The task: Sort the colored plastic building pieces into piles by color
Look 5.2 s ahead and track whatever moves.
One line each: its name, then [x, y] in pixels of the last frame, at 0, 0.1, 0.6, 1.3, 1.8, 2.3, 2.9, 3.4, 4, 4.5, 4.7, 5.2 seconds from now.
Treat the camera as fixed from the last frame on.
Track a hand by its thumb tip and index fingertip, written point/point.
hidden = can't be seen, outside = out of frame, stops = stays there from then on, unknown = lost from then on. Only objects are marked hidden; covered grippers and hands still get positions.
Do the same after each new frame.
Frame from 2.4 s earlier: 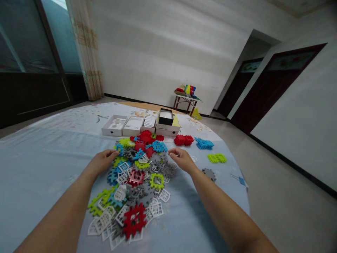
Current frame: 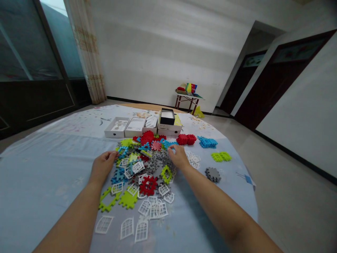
blue toothed building piece: [170, 145] [167, 145] [167, 147] [165, 152] [169, 150] [207, 139] [207, 139] [205, 139] [208, 140] stops
blue toothed frame piece: hidden hidden hidden hidden hidden [167, 154] [167, 154] [167, 154] [167, 154] [173, 148] stops
right hand: [169, 150]/[168, 150] [171, 149]/[170, 145] [170, 151]/[167, 151] [167, 149]/[165, 145] [166, 159]/[165, 145] [206, 143]/[209, 136] [207, 143]/[209, 138] [207, 141]/[208, 138] [176, 157]/[172, 152] [176, 150]/[175, 152] [177, 149]/[177, 149] [170, 154]/[174, 146]

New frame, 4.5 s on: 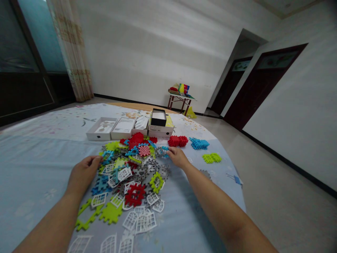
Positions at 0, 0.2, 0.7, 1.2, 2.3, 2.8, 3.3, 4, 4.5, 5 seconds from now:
blue toothed frame piece: [165, 151] [166, 153] [166, 153] [189, 141] [199, 142] hidden hidden hidden hidden hidden
gray square frame piece: hidden hidden hidden [161, 154] [161, 154] [171, 150] [205, 164] [204, 175] [206, 177] [206, 177]
right hand: [167, 153]/[166, 155] [169, 152]/[168, 152] [161, 158]/[165, 148] [189, 146]/[189, 136] [166, 158]/[165, 154] [176, 150]/[174, 150] [209, 159]/[206, 160] [205, 187]/[200, 166] [203, 184]/[196, 165] [157, 194]/[157, 174]

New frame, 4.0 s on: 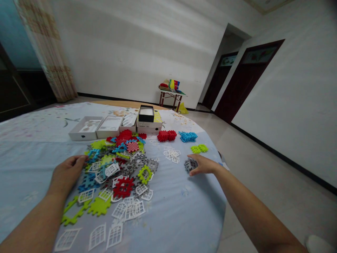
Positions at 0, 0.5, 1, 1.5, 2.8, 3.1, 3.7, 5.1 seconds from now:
lime green square frame piece: [145, 174] [145, 174] [146, 174] [174, 149] [198, 149] stops
lime green toothed piece: hidden hidden hidden hidden hidden hidden [134, 139] [123, 174]
right hand: [192, 175]/[188, 157] [189, 173]/[183, 156] [145, 186]/[146, 167] [172, 157]/[177, 144] [151, 164]/[149, 156] [142, 150]/[144, 144] [134, 145]/[136, 139] [123, 184]/[127, 166]

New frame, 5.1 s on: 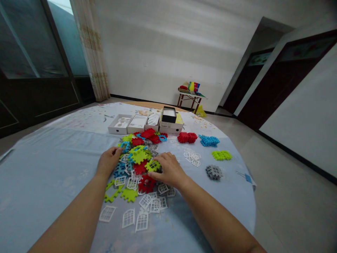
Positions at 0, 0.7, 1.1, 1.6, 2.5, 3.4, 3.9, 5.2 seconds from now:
lime green toothed piece: [153, 166] [224, 147] [230, 151] [227, 153] [227, 153] [227, 153] [227, 153] hidden
lime green toothed frame piece: hidden [164, 161] [164, 161] [164, 161] [168, 155] [167, 164] [169, 164] [219, 152]
right hand: [150, 175]/[153, 160] [217, 149]/[221, 143] [227, 153]/[231, 149] [227, 151]/[229, 146] [174, 157]/[171, 154] [166, 170]/[167, 161] [168, 172]/[168, 161] [217, 152]/[218, 147]

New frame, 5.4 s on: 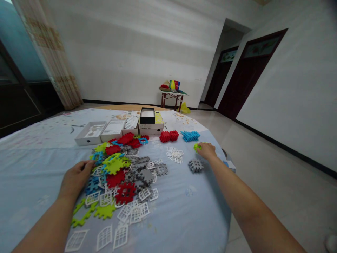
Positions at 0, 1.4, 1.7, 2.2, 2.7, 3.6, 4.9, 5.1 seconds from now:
white lattice window piece: [121, 236] [121, 236] [121, 238] [159, 161] [167, 157] hidden hidden hidden
right hand: [198, 148]/[199, 146] [125, 223]/[122, 209] outside/[114, 229] [155, 162]/[154, 161] [164, 158]/[160, 154] [158, 167]/[157, 164] [154, 174]/[156, 174] [153, 175]/[153, 173]

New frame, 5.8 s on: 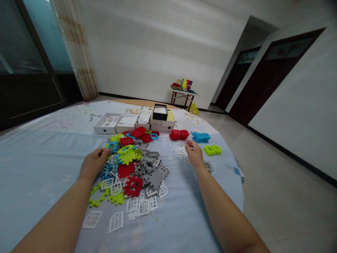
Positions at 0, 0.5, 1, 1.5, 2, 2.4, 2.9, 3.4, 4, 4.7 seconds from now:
gray toothed frame piece: hidden [161, 169] [168, 162] [170, 164] [204, 161] [204, 166] [204, 165] [206, 167] [206, 167] hidden
gray solid toothed tile: [156, 179] [156, 179] [156, 179] [156, 179] [156, 179] [156, 179] [156, 179] [163, 176] [175, 177] [191, 171]
right hand: [185, 146]/[185, 142] [164, 169]/[164, 168] [172, 164]/[172, 161] [167, 171]/[166, 159] [199, 163]/[201, 153] [200, 166]/[207, 154] [202, 169]/[203, 155] [164, 188]/[158, 169] [176, 189]/[171, 168] [194, 176]/[188, 162]

